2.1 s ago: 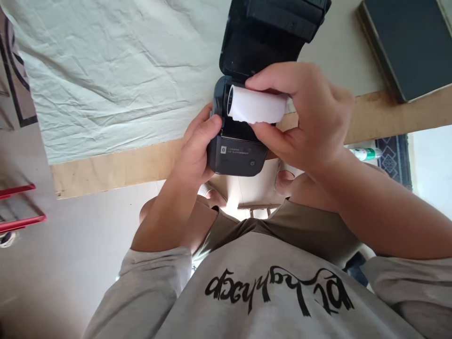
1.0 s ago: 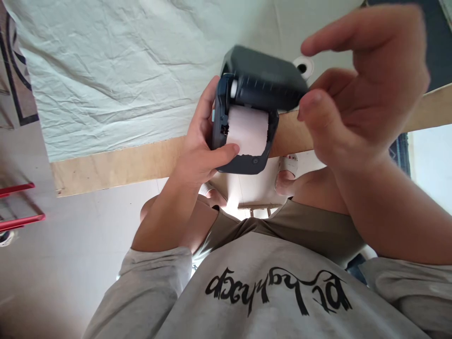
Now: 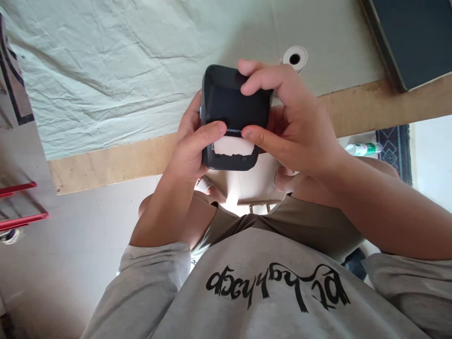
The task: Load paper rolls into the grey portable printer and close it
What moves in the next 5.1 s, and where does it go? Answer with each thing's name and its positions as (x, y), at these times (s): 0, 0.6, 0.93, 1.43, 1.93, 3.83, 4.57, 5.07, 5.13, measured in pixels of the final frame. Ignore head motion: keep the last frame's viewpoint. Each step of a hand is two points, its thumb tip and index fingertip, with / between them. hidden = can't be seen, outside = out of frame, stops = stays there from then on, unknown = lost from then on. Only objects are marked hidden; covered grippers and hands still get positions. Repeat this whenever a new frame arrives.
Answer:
white paper roll with wide black core: (234, 146) (232, 146) (231, 147) (230, 146) (239, 115) (339, 34) (332, 35) stops
white paper roll with narrow core: (294, 60) (294, 60) (294, 60) (294, 60) (294, 60) (294, 60) (287, 79) (265, 89) (245, 108)
left hand: (225, 116)/(229, 97) (198, 98)/(227, 99) (200, 107)/(216, 112) (208, 104)/(217, 112) (192, 101)/(224, 103) (202, 99)/(229, 96) (209, 101)/(232, 97) (218, 116)/(222, 90) (225, 124)/(217, 83)
right hand: (247, 133)/(238, 96) (254, 127)/(239, 107) (255, 125)/(238, 107) (247, 144)/(239, 83) (260, 80)/(256, 78) (332, 67)/outside (281, 104)/(276, 68) (273, 116)/(286, 40) (255, 133)/(257, 85)

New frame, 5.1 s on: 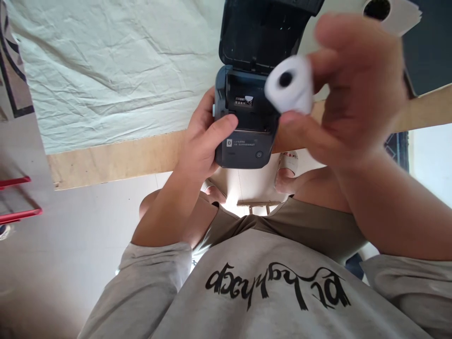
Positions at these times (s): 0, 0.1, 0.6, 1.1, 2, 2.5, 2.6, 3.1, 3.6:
grey portable printer: (247, 109) (247, 110) (250, 111) (252, 113) (250, 122) (251, 121) (250, 119) (255, 90) (255, 86)
white paper roll with narrow core: (290, 87) (271, 104) (249, 109) (254, 122) (249, 149) (251, 149) (248, 150) (255, 132) (256, 123)
left hand: (231, 114)/(235, 88) (238, 122)/(230, 81) (217, 114)/(234, 79) (239, 143)/(229, 72) (238, 126)/(238, 85) (239, 129)/(237, 85) (237, 123)/(235, 87) (239, 99)/(242, 56) (218, 87)/(234, 69)
right hand: (290, 115)/(309, 39) (271, 132)/(278, 83) (259, 115)/(266, 124) (293, 105)/(262, 97) (255, 128)/(254, 80) (273, 116)/(265, 77) (279, 114)/(268, 75) (276, 100)/(266, 25) (282, 86)/(274, 26)

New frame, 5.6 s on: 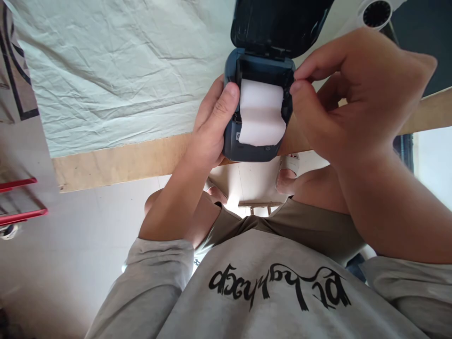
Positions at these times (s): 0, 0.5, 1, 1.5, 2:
white paper roll with wide black core: (369, 20) (369, 20) (369, 20) (369, 20) (356, 27)
white paper roll with narrow core: (261, 104) (266, 118) (382, 58) (309, 79) (302, 84)
right hand: (303, 88)/(288, 93) (273, 126)/(275, 110) (350, 59)/(322, 45) (291, 105)/(298, 67) (326, 73)/outside

